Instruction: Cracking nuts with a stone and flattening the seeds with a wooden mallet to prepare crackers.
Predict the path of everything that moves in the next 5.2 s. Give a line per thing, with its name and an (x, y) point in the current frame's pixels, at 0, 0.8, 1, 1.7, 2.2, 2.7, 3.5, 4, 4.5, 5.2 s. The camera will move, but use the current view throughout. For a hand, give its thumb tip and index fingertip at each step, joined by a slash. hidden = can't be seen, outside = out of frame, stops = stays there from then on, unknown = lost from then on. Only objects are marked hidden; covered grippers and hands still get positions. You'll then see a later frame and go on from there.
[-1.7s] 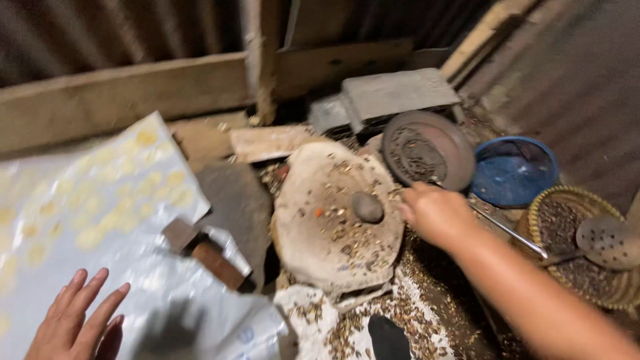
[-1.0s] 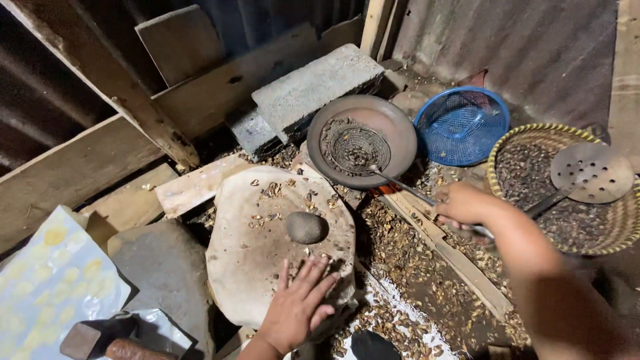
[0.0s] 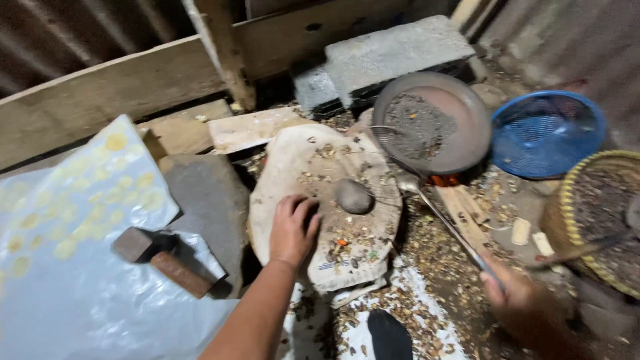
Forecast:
wire mesh strainer with long metal handle: (408, 184) (450, 255) stops
perforated metal ladle with wooden handle: hidden outside (601, 146) (486, 126) (441, 157) (497, 136) (483, 130) (448, 143) stops
round grey stone: (353, 196) (353, 196) (353, 196) (353, 196) (353, 196) (353, 196) (353, 196) (353, 196) (349, 206) (335, 227)
left hand: (320, 215)/(310, 200) (321, 213)/(315, 199) (320, 214)/(314, 199) (322, 215)/(316, 201) (322, 216)/(316, 202) (322, 216)/(317, 202) (318, 217)/(315, 205) (313, 217)/(308, 205) (314, 224)/(309, 219) (308, 228)/(306, 217)
right hand: (487, 281)/(479, 261) (595, 264)/(586, 259) (583, 246)/(607, 213) (534, 210)/(529, 180) (495, 198)/(482, 189) (525, 210)/(525, 192) (512, 211)/(515, 184) (494, 233)/(491, 206) (346, 223)/(341, 188) (328, 232)/(323, 213)

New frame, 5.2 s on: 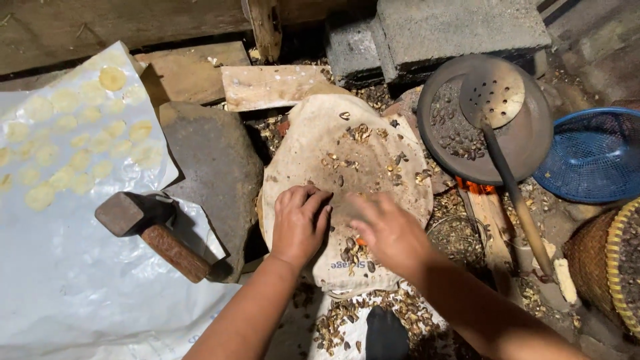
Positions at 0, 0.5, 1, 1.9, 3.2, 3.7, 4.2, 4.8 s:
round grey stone: (358, 210) (362, 195) (353, 176) (351, 197) (356, 195) (355, 188) (327, 194) (334, 195)
left hand: (328, 206)/(327, 194) (326, 208)/(324, 199) (328, 206)/(324, 199) (328, 209)/(330, 197) (324, 207)/(317, 190) (321, 204)/(318, 198) (312, 205)/(310, 189) (313, 204)/(310, 197)
right hand: (356, 220)/(352, 195) (360, 205)/(355, 180) (349, 184)/(344, 156) (351, 212)/(347, 189) (350, 211)/(350, 190) (344, 203)/(346, 174) (332, 205)/(328, 178) (334, 210)/(322, 186)

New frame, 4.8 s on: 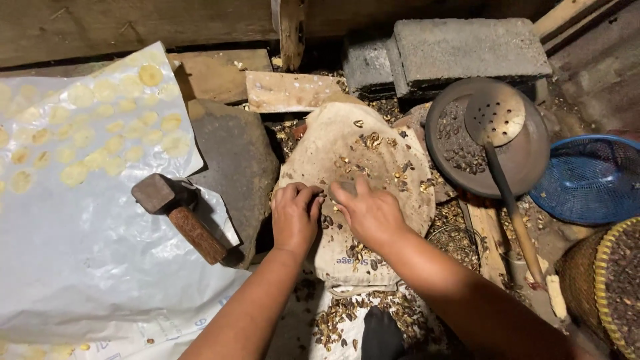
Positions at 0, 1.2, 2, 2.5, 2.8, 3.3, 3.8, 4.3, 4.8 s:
round grey stone: (343, 192) (340, 192) (339, 193) (336, 181) (329, 192) (365, 187) (338, 171) (342, 179) (397, 162)
left hand: (322, 202)/(319, 196) (324, 205)/(315, 192) (321, 200)/(315, 195) (320, 202)/(311, 191) (316, 208)/(313, 200) (324, 197)/(316, 172) (331, 215)/(314, 181) (333, 216)/(318, 182) outside/(448, 354)
right hand: (342, 207)/(332, 185) (338, 206)/(337, 180) (339, 205)/(333, 183) (337, 195)/(336, 169) (331, 204)/(324, 179) (359, 202)/(361, 178) (338, 185)/(338, 161) (337, 191)/(329, 168) (343, 192)/(335, 187)

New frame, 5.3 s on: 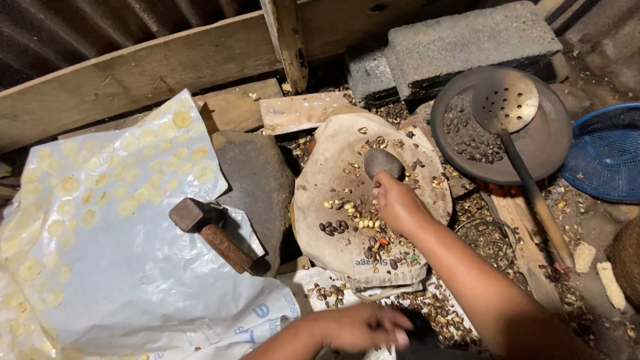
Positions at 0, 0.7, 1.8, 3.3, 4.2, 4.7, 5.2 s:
square-headed mallet with wooden handle: (209, 231) (209, 231) (209, 231) (209, 231) (209, 231) (209, 231) (220, 207)
handful of pale yellow shelled seeds: (364, 221) (364, 221) (364, 221) hidden (320, 239) (82, 214) hidden
left hand: (390, 328)/(405, 325) (359, 261)/(358, 279) (378, 308)/(379, 331) (321, 220)/(331, 228) (315, 224)/(328, 214) (73, 193)/(100, 186) (173, 212)/(174, 208)
right hand: (380, 192)/(374, 186) (373, 222)/(366, 211) (378, 205)/(377, 203) (366, 240)/(362, 232) (348, 225)/(341, 209) (220, 235)/(233, 215) (223, 221)/(238, 220)

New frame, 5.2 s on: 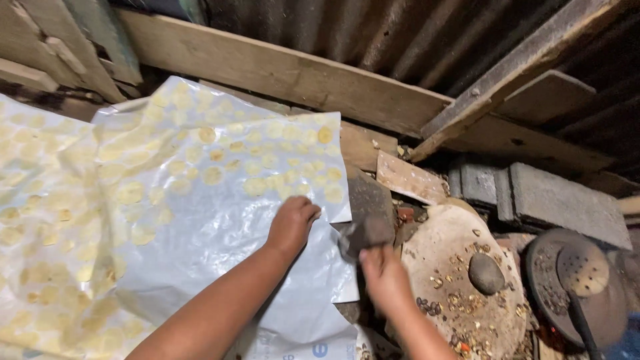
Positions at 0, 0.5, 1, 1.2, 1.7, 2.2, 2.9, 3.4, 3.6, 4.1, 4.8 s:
square-headed mallet with wooden handle: (372, 245) (356, 221) (365, 191) (369, 191) (367, 174) (338, 192) (337, 208) (321, 216) (334, 200) (370, 190) (338, 200)
left hand: (315, 218)/(317, 214) (308, 219)/(307, 212) (317, 211)/(311, 208) (319, 210)/(312, 204) (307, 215)/(311, 203) (303, 219)/(298, 204) (297, 218)/(295, 215) (282, 220)/(282, 215) (279, 221)/(276, 215) (300, 215)/(297, 211) (277, 223)/(273, 217)
right hand: (366, 259)/(371, 263) (349, 231)/(366, 227) (349, 203)/(363, 211) (349, 201)/(361, 196) (352, 193)/(364, 205) (333, 211)/(348, 217) (335, 216)/(347, 225) (320, 231)/(336, 230) (325, 215)/(343, 218) (341, 204)/(353, 213) (326, 215)/(345, 219)

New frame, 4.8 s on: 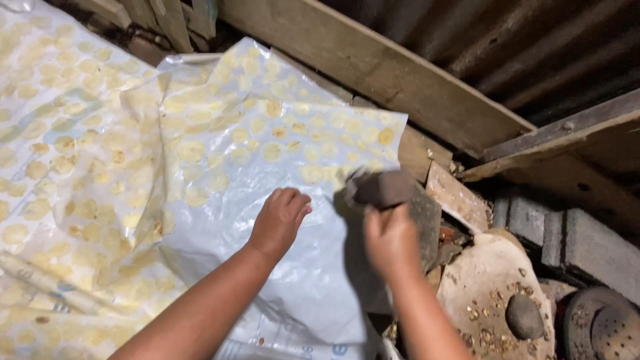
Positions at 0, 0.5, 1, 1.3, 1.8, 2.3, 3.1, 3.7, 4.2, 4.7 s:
square-headed mallet with wooden handle: (382, 198) (426, 194) (367, 188) (362, 197) (345, 199) (348, 188) (348, 202) (362, 180) (351, 178) (380, 197)
left hand: (312, 208)/(309, 202) (322, 207)/(316, 201) (296, 198)/(294, 194) (312, 209)/(308, 204) (298, 196)/(296, 196) (278, 212)/(280, 206) (300, 211)/(297, 202) (302, 186)/(307, 167) (297, 194)/(281, 163) (301, 207)/(288, 175)
right hand: (367, 211)/(383, 219) (382, 202)/(385, 205) (351, 216)/(367, 221) (352, 215)/(368, 226) (340, 224)/(358, 226) (339, 207)/(357, 212) (341, 212)/(356, 214) (347, 192)/(355, 205) (348, 198)/(356, 203) (369, 213)/(382, 218)

